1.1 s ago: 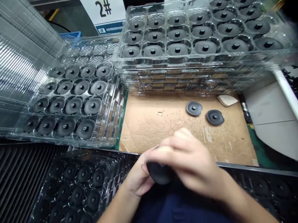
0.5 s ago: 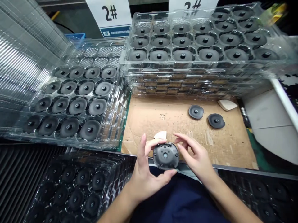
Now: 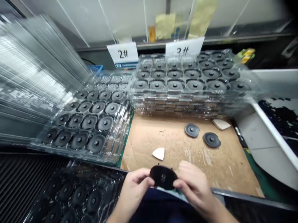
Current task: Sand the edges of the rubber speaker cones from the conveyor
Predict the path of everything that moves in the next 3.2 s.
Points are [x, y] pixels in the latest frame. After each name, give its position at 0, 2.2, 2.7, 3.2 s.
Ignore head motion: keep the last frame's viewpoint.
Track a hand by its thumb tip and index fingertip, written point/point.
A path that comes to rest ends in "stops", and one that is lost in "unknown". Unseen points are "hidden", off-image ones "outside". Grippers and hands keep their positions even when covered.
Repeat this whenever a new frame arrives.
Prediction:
black rubber speaker cone: hidden hidden [219, 158] [177, 184]
right hand: [177, 177]/[172, 182] outside [205, 143]/[196, 139] [180, 161]/[165, 171]

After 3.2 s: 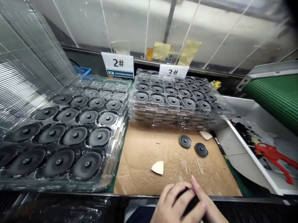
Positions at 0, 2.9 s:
white triangular sanding sponge: [158, 167] [189, 161]
black rubber speaker cone: [189, 202] [189, 187]
right hand: [189, 176]/[172, 189] [200, 168]/[190, 165]

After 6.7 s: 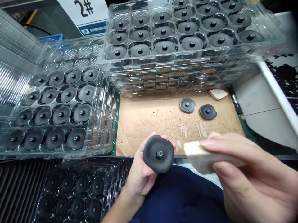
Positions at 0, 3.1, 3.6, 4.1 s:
white triangular sanding sponge: [205, 157] [152, 157] [169, 147] [175, 133]
black rubber speaker cone: [159, 154] [161, 171] [164, 165] hidden
left hand: [155, 170]/[154, 136] [157, 170]/[159, 140] [166, 161]/[166, 138] unknown
right hand: [192, 163]/[178, 152] [160, 166]/[145, 160] [178, 159]/[160, 155] [178, 142]/[162, 139]

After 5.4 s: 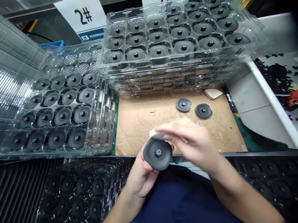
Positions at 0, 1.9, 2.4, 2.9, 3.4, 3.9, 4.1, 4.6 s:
white triangular sanding sponge: [158, 134] [170, 126] [170, 136] stops
black rubber speaker cone: [158, 153] [157, 158] [154, 151] [169, 155] [170, 172] [173, 182] [173, 176] [167, 164]
left hand: [151, 164]/[158, 139] [147, 160]/[161, 138] [136, 151]/[159, 135] [174, 168]/[153, 140] [180, 193]/[160, 137] [184, 210]/[168, 141] [181, 199]/[165, 140] [174, 179]/[152, 144]
right hand: [166, 137]/[153, 137] [171, 125]/[162, 122] unknown

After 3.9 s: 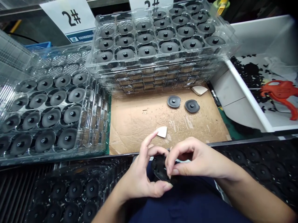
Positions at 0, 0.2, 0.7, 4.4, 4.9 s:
black rubber speaker cone: [162, 167] [162, 163] [156, 153] hidden hidden
black rubber speaker cone: hidden hidden hidden outside [226, 79]
left hand: [172, 191]/[157, 132] [170, 184]/[154, 131] [164, 168]/[141, 133] unknown
right hand: [169, 177]/[166, 177] [168, 170]/[164, 168] [172, 158]/[165, 157] outside [225, 95]/[206, 54]

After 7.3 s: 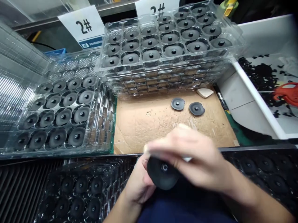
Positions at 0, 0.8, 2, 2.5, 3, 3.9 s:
white triangular sanding sponge: [156, 153] [151, 167] [193, 141] [163, 137] [175, 144] [176, 140]
black rubber speaker cone: [164, 169] [144, 153] [157, 161] [152, 155] [146, 152] [147, 145]
left hand: [154, 177]/[165, 145] [146, 164]/[146, 139] [147, 171]/[160, 143] [145, 169]/[152, 141] [138, 163]/[143, 137] [143, 156]/[144, 133]
right hand: [164, 159]/[148, 157] [145, 164]/[134, 161] [187, 144]/[177, 132] [168, 141]/[159, 136] [175, 148]/[166, 139] [174, 142]/[168, 136]

